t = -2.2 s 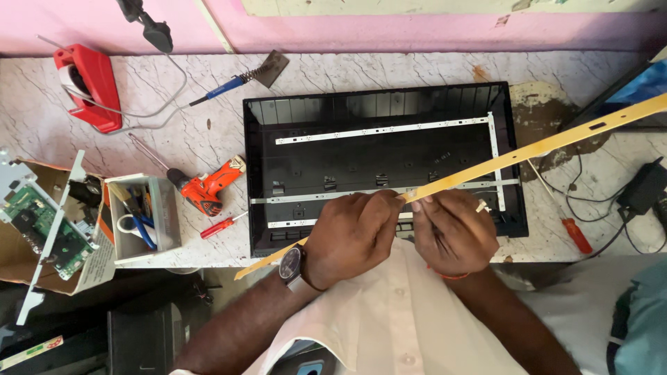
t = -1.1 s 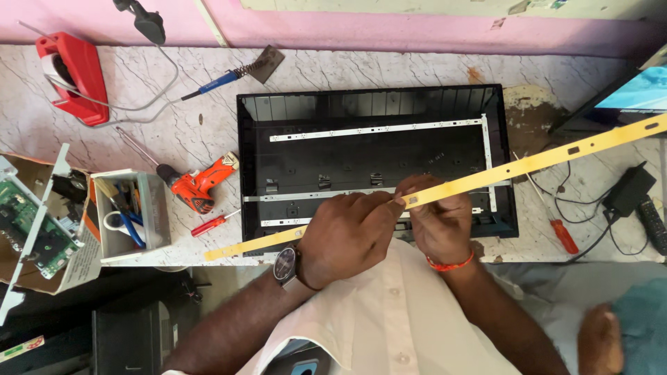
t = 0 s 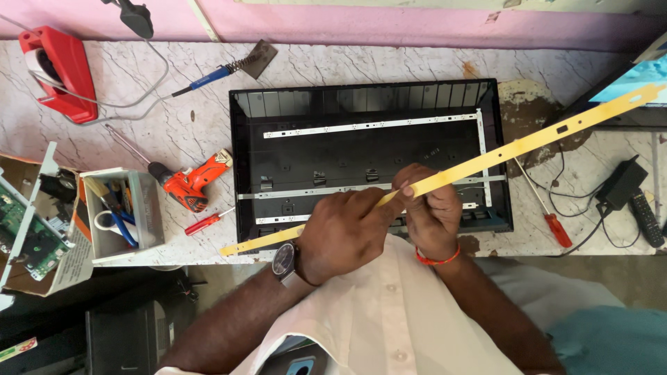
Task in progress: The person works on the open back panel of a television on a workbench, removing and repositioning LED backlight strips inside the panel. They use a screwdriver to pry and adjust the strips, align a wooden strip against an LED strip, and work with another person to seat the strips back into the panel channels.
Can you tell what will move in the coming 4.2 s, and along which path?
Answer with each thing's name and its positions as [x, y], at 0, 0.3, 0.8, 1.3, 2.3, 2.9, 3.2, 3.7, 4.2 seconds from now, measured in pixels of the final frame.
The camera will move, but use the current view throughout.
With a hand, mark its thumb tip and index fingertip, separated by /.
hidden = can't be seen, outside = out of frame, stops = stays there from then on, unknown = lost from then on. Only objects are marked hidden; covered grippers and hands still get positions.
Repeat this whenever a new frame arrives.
white LED strip with yellow backing: [438, 179] [438, 177] [430, 174] [405, 142] [442, 164] [430, 161] [420, 169] [405, 172] [387, 176]
left hand: [380, 219]/[408, 188] [377, 217]/[405, 186] [377, 207]/[404, 189] [381, 177]/[384, 161] [374, 160]/[373, 153] [368, 171]/[362, 176] [370, 180]/[361, 183] [337, 190]/[341, 174] [315, 194]/[320, 176]
right hand: [404, 192]/[406, 190] [403, 189]/[402, 190] [406, 191]/[399, 185] [402, 185]/[403, 160] [475, 159]/[472, 154] [481, 154]/[476, 149] [464, 159]/[461, 153] [514, 171]/[464, 157] [517, 173]/[466, 158]

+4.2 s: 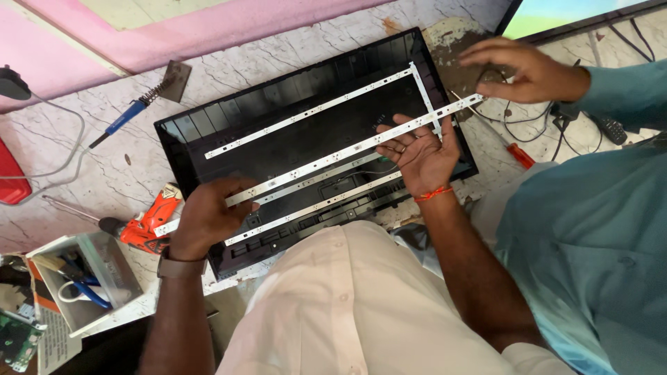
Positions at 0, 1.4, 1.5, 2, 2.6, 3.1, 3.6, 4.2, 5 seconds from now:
white LED strip with yellow backing: [323, 162] [311, 189] [314, 192] [337, 191] [325, 160] [323, 139] [320, 141] [315, 142] [322, 128]
left hand: [255, 204]/[255, 184] [261, 216]/[259, 204] [263, 221]/[261, 209] [268, 226]/[264, 216] [243, 178]/[239, 171] [247, 179]/[242, 173] [244, 181]/[240, 173] [241, 182]/[239, 172] [267, 223]/[261, 215]
right hand: [450, 119]/[398, 119] [381, 169]/[368, 171] [376, 176]/[363, 177] [376, 213]/[364, 215] [382, 206]/[373, 205] [383, 208]/[375, 208] [388, 205]/[379, 205] [389, 213]/[383, 212] [378, 183]/[378, 179]

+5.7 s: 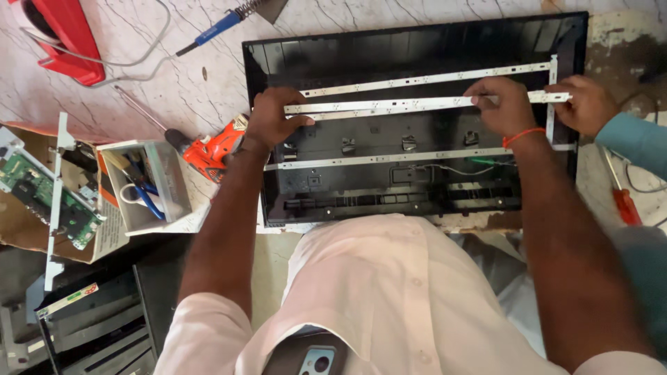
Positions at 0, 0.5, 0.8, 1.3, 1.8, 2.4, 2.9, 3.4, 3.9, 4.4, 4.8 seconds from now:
white LED strip: [419, 103] [417, 77] [425, 71] [419, 74] [415, 76] [413, 78] [414, 76] [410, 73] [399, 143] [410, 164] [406, 187]
left hand: [309, 119]/[301, 107] [290, 82]/[296, 74] [296, 76]/[302, 65] [300, 80]/[303, 71] [297, 82]/[299, 76] [298, 80]/[300, 73] [298, 77]/[301, 71] [282, 72]/[289, 64] [263, 142]/[274, 132] [283, 171]/[292, 159] [282, 198]/[290, 185]
right hand: [472, 99]/[469, 92] [466, 55]/[458, 52] [479, 48]/[469, 44] [499, 54]/[487, 38] [552, 59]/[552, 30] [552, 66]/[549, 57] [559, 48]/[542, 35] [552, 47]/[553, 27] [530, 129]/[536, 104] [556, 148]/[567, 131] [540, 182]/[544, 171]

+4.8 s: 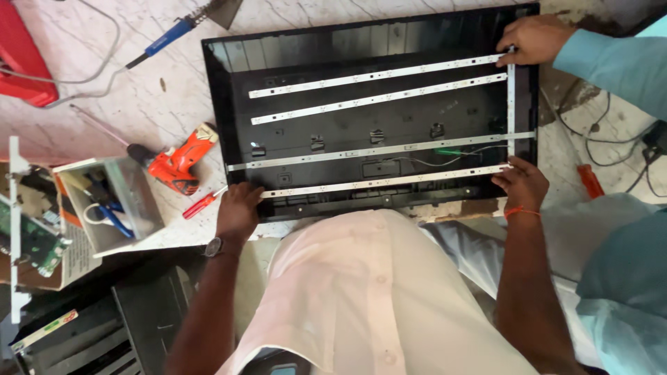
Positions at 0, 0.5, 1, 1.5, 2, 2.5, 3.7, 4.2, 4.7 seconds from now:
white LED strip with yellow backing: [380, 98] [380, 98] [380, 98] [380, 98] [380, 98] [380, 98] [380, 99] [397, 125] [391, 160]
white LED strip: [380, 182] [384, 187] [383, 188] [381, 187] [370, 180] [373, 176] [357, 169] [365, 170] [381, 172]
left hand: [254, 204]/[261, 190] [254, 206]/[260, 194] [255, 204]/[258, 192] [253, 202]/[256, 192] [254, 196]/[257, 187] [254, 195]/[258, 185] [235, 180]/[245, 177] [234, 178]/[253, 171] [265, 168]/[279, 162]
right hand: [505, 165]/[508, 155] [492, 174]/[500, 162] [489, 177]/[498, 164] [494, 180]/[501, 168] [501, 168]/[513, 158] [465, 102]/[491, 63] [471, 67]/[466, 78] [506, 118]/[499, 117] [508, 156]/[501, 154]

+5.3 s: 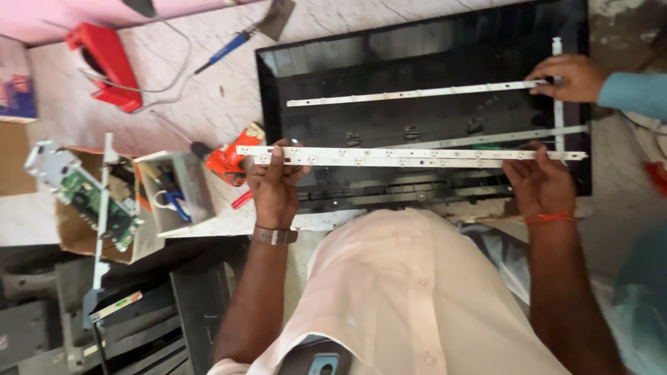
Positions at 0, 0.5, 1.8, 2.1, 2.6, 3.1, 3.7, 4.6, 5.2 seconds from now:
white LED strip with yellow backing: [409, 153] [395, 130] [399, 112] [386, 114] [377, 116] [362, 126] [355, 132] [301, 106] [324, 113]
white LED strip: [406, 161] [414, 144] [425, 125] [415, 124] [403, 125] [391, 131] [387, 131] [322, 107] [356, 105]
left hand: [275, 149]/[288, 141] [266, 152]/[281, 140] [237, 155]/[249, 137] [229, 152]/[242, 138] [224, 157]/[237, 147] [218, 164]/[232, 154] [218, 170]/[230, 162] [174, 148]/[185, 130] [197, 143]/[210, 145]
right hand: [546, 149]/[535, 146] [388, 228]/[378, 170] [353, 211]/[318, 151] [420, 196]/[421, 158] [626, 115]/[601, 101] [610, 97]/[606, 88] [597, 89]/[596, 85] [511, 123]/[523, 82] [535, 49]/[497, 33]

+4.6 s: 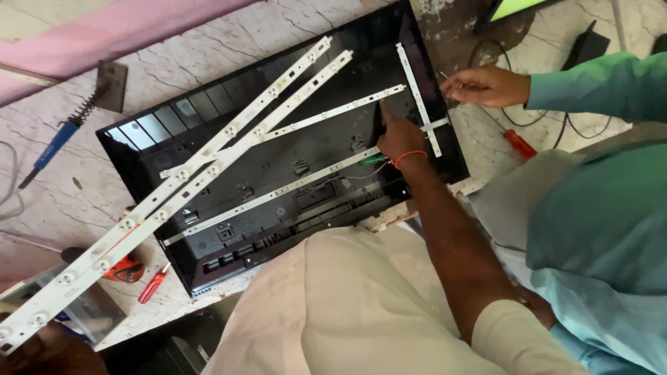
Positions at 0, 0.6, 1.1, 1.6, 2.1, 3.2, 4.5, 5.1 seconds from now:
white LED strip with yellow backing: [172, 183] [194, 188] [215, 221] [225, 235] [201, 250] [264, 237] [399, 272] [368, 276]
white LED strip: [182, 197] [216, 188] [226, 226] [236, 241] [216, 256] [226, 288] [257, 320] [258, 306]
left hand: outside [13, 325]/[37, 313] [51, 335]/[64, 308] [68, 326]/[82, 299] [134, 285]/[145, 261] [231, 282]/[234, 256] [297, 327]/[302, 309] [304, 317]/[307, 301]
right hand: [385, 138]/[382, 98] [353, 111]/[320, 96] [349, 131]/[320, 132] [364, 157]/[337, 157] [369, 186]/[350, 199] [410, 204]/[413, 204] [389, 272]/[407, 266] [504, 231]/[491, 213]

